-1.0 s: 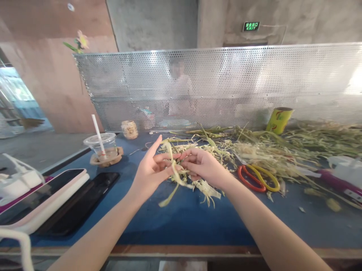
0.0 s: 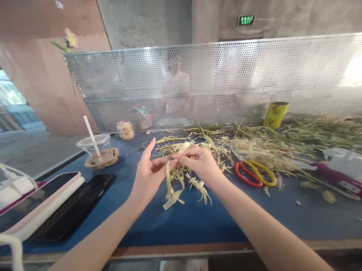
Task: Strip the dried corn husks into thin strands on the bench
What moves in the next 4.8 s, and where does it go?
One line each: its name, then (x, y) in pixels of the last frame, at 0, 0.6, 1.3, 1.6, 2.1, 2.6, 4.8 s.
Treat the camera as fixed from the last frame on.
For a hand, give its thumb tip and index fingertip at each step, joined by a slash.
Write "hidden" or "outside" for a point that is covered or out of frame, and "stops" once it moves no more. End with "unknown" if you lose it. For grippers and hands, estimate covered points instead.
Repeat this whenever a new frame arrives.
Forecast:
pale green corn husk strands: (172, 166) (176, 167) (180, 163) (177, 163) (172, 166) (170, 166) (171, 163)
left hand: (177, 163)/(153, 139) (180, 164)/(161, 139) (183, 168)/(173, 149) (180, 167)/(171, 146) (173, 160)/(159, 145) (167, 156)/(147, 136) unknown
right hand: (175, 156)/(176, 162) (182, 147)/(186, 155) (190, 139)/(188, 145) (180, 147)/(176, 157) (182, 160)/(183, 163) (171, 165)/(168, 165) (176, 155)/(171, 159)

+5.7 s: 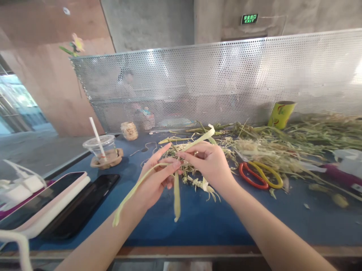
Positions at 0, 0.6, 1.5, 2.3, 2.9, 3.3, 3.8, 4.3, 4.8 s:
pale green corn husk strands: (177, 162) (178, 174) (179, 170) (176, 170) (176, 173) (179, 171) (178, 179) (174, 182) (171, 178)
left hand: (181, 162)/(170, 144) (182, 177)/(166, 142) (180, 163)/(169, 146) (180, 168)/(178, 151) (179, 170)/(182, 152) (181, 175)/(176, 144) (181, 183)/(168, 140) (180, 186)/(167, 141) (174, 178)/(170, 142)
right hand: (179, 156)/(179, 160) (181, 173)/(176, 175) (181, 165)/(183, 169) (182, 163)/(188, 167) (179, 164)/(184, 166) (179, 161)/(188, 162) (180, 166)/(189, 170) (178, 179)/(175, 173) (180, 175)/(176, 176)

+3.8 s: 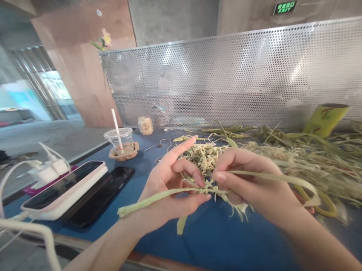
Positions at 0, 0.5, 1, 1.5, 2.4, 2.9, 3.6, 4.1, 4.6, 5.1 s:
pale green corn husk strands: (208, 189) (204, 191) (200, 186) (200, 180) (205, 175) (202, 173) (193, 164) (195, 170) (196, 164) (200, 168)
left hand: (211, 194)/(195, 138) (211, 198)/(194, 139) (204, 186)/(197, 141) (205, 183)/(177, 130) (200, 171)/(177, 131) (205, 171)/(188, 147) (194, 162)/(172, 140) (204, 165)/(159, 131) (196, 162)/(191, 146) (204, 177)/(179, 132)
right hand: (213, 173)/(222, 179) (211, 189)/(208, 182) (212, 184)/(209, 184) (210, 176)/(205, 178) (207, 167)/(212, 179) (205, 168)/(208, 172) (205, 174)/(206, 161) (200, 165)/(204, 179) (201, 164)/(206, 172) (201, 165)/(200, 169)

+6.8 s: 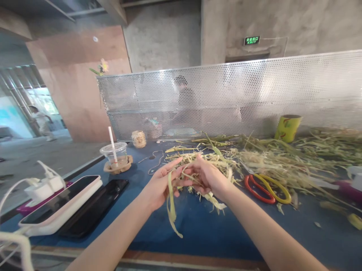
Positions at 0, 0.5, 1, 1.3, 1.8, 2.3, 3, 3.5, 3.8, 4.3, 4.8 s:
pale green corn husk strands: (181, 175) (180, 170) (175, 182) (183, 172) (185, 173) (184, 177) (186, 175) (185, 177) (183, 177) (185, 179) (188, 180)
left hand: (184, 168)/(181, 157) (177, 166)/(182, 165) (178, 168)/(176, 157) (179, 169)/(172, 156) (183, 172)/(172, 156) (176, 167)/(166, 154) (185, 177)/(177, 156) (187, 179)/(181, 159) (185, 178)/(179, 161) (193, 182)/(193, 179) (193, 180)/(199, 185)
right hand: (193, 154)/(182, 169) (192, 163)/(193, 164) (179, 184)/(173, 188) (188, 164)/(187, 167) (187, 166)/(189, 170) (187, 178)/(189, 182) (187, 175)/(190, 170) (184, 174)/(192, 176) (190, 176)/(185, 172) (187, 177)/(189, 174) (188, 175)/(193, 182)

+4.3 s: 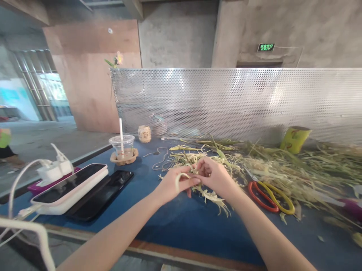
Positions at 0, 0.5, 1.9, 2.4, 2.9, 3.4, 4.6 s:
pale green corn husk strands: (192, 178) (195, 178) (194, 168) (197, 171) (192, 174) (192, 172) (192, 170)
left hand: (200, 181)/(200, 179) (201, 179)/(206, 185) (197, 171)/(202, 168) (196, 172)/(198, 169) (192, 170)/(193, 165) (189, 169)/(190, 163) (189, 170)/(190, 162)
right hand: (194, 176)/(196, 173) (195, 174)/(199, 181) (199, 162)/(199, 168) (209, 160)/(203, 160) (196, 175)/(203, 186) (201, 174)/(205, 185) (199, 172)/(198, 186)

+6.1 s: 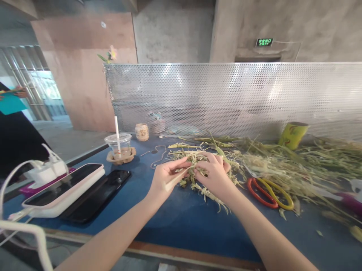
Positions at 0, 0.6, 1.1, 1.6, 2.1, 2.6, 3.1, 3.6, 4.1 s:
pale green corn husk strands: (192, 168) (195, 168) (197, 169) (197, 169) (195, 168) (198, 169) stops
left hand: (189, 170)/(189, 157) (187, 170)/(188, 155) (188, 170)/(188, 152) (188, 171)/(189, 155) (186, 166)/(181, 150) (189, 167)/(167, 142) (188, 168)/(159, 141) (188, 167)/(163, 145) (188, 168)/(162, 145)
right hand: (194, 170)/(193, 176) (196, 167)/(191, 174) (194, 164)/(190, 174) (195, 166)/(191, 172) (194, 166)/(196, 162) (186, 172)/(185, 164) (186, 170)/(185, 166) (187, 169)/(183, 165) (186, 174)/(185, 164)

